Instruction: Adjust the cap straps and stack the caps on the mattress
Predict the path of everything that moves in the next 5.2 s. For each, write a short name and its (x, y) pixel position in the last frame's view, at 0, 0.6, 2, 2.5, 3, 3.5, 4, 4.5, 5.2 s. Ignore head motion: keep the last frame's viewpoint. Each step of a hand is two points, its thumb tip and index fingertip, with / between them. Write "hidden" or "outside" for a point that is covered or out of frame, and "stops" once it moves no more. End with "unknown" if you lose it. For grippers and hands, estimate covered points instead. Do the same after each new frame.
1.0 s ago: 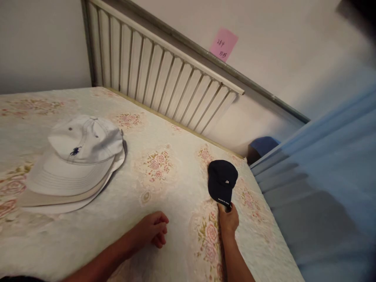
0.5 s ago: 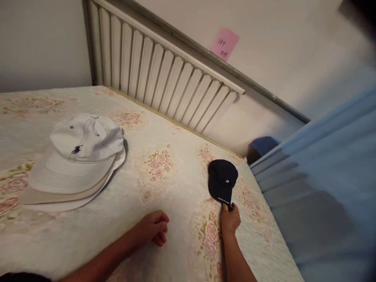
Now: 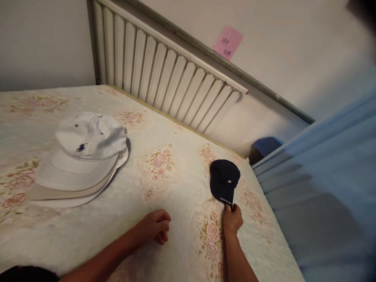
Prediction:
white baseball cap with dark polo logo: (84, 150) (84, 150) (82, 154) (55, 153) (95, 154) (142, 214) (122, 243) (135, 239) (123, 252)
right hand: (229, 204)/(233, 203) (225, 217)/(228, 213) (99, 168)/(117, 164) (78, 165)/(90, 165) (123, 165)/(130, 156) (168, 220)/(162, 212) unknown

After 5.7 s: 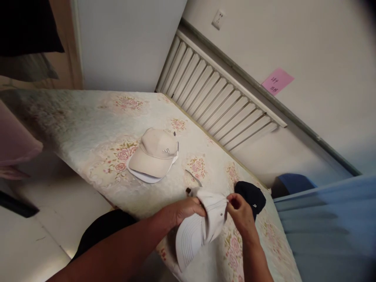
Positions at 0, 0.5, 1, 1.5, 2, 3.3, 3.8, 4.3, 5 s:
white baseball cap with dark polo logo: (201, 223) (206, 218) (206, 218) (205, 203) (214, 213) (223, 216) (224, 218) (223, 217) (216, 209)
left hand: (207, 217)/(212, 209) (205, 201)/(209, 200) (205, 199)/(208, 197) (206, 194)/(208, 188) (212, 210)/(217, 208) (206, 198)/(210, 199) (205, 197)/(209, 198) (211, 203)/(212, 206) (212, 235)/(211, 233)
right hand: (227, 203)/(227, 201) (234, 216)/(236, 215) (201, 245)/(198, 255) (181, 248)/(181, 231) (208, 227)/(210, 216) (228, 228)/(224, 217) (232, 232)/(228, 220) (213, 220)/(211, 214) (223, 207)/(222, 208)

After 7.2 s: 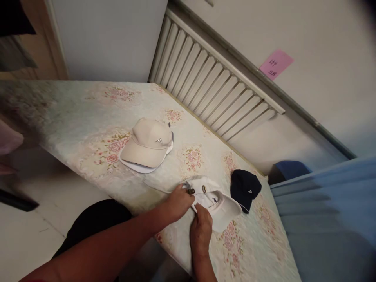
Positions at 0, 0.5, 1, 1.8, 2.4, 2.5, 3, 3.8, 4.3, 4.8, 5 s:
white baseball cap with dark polo logo: (210, 201) (212, 201) (210, 200) (210, 200) (209, 200) (209, 200) (205, 202) (201, 208) (200, 220) stops
left hand: (191, 200)/(191, 203) (182, 186)/(184, 190) (184, 200)/(179, 207) (184, 191)/(185, 197) (182, 187)/(183, 187) (183, 185)/(184, 185) (192, 193)/(193, 186) (181, 190)/(182, 185) (187, 210)/(183, 204) (184, 215)/(185, 205) (184, 214)/(184, 204)
right hand: (199, 215)/(195, 205) (201, 216)/(196, 205) (200, 215)/(196, 205) (199, 215)/(196, 205) (200, 216)/(196, 206) (200, 217)/(195, 206) (191, 210)/(188, 200) (194, 235)/(189, 215) (190, 245)/(186, 225) (194, 250)/(196, 232) (199, 250)/(202, 233)

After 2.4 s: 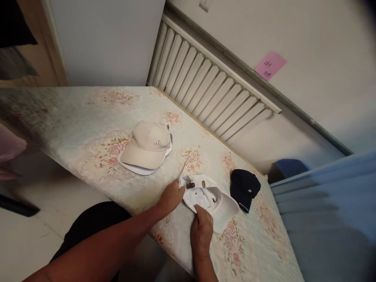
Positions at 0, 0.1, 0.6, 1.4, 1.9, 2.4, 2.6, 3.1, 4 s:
white baseball cap with dark polo logo: (209, 200) (208, 200) (204, 202) (201, 208) (200, 220) stops
left hand: (182, 187)/(183, 188) (182, 186)/(183, 186) (191, 194)/(192, 187) (181, 191)/(181, 186) (186, 211)/(183, 204) (184, 215)/(184, 206) (184, 214)/(184, 204) (192, 219)/(190, 212) (197, 227)/(196, 214)
right hand: (200, 217)/(195, 206) (200, 217)/(195, 206) (191, 210)/(187, 201) (195, 235)/(189, 215) (190, 245)/(187, 225) (195, 250)/(196, 232) (200, 250)/(202, 233) (184, 241)/(188, 224) (183, 249)/(191, 231)

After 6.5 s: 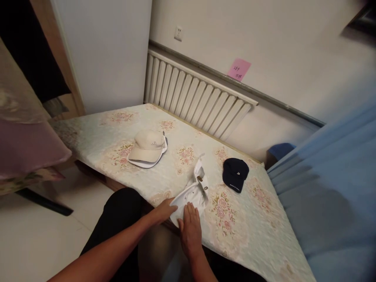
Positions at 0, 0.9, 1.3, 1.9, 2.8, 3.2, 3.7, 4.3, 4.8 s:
left hand: (177, 208)/(181, 206) (178, 208)/(182, 204) (177, 208)/(180, 204) (178, 208)/(181, 205) (179, 207)/(181, 204) (179, 207)/(181, 205) (178, 205)/(181, 202) (166, 196)/(170, 195) (168, 189)/(170, 187)
right hand: (181, 219)/(184, 206) (205, 206)/(203, 199) (201, 195)/(202, 194) (201, 195)/(202, 193) (207, 195)/(206, 194) (207, 195)/(206, 195) (207, 197)/(206, 199) (195, 202)/(193, 206) (194, 202)/(193, 208)

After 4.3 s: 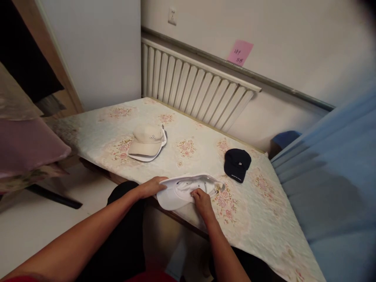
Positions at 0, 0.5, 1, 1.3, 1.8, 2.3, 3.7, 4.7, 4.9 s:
left hand: (166, 188)/(170, 187) (167, 182)/(170, 179) (180, 202)/(187, 197) (186, 203)/(189, 199) (184, 205)/(184, 207) (184, 206)/(184, 206) (189, 198)/(188, 199) stops

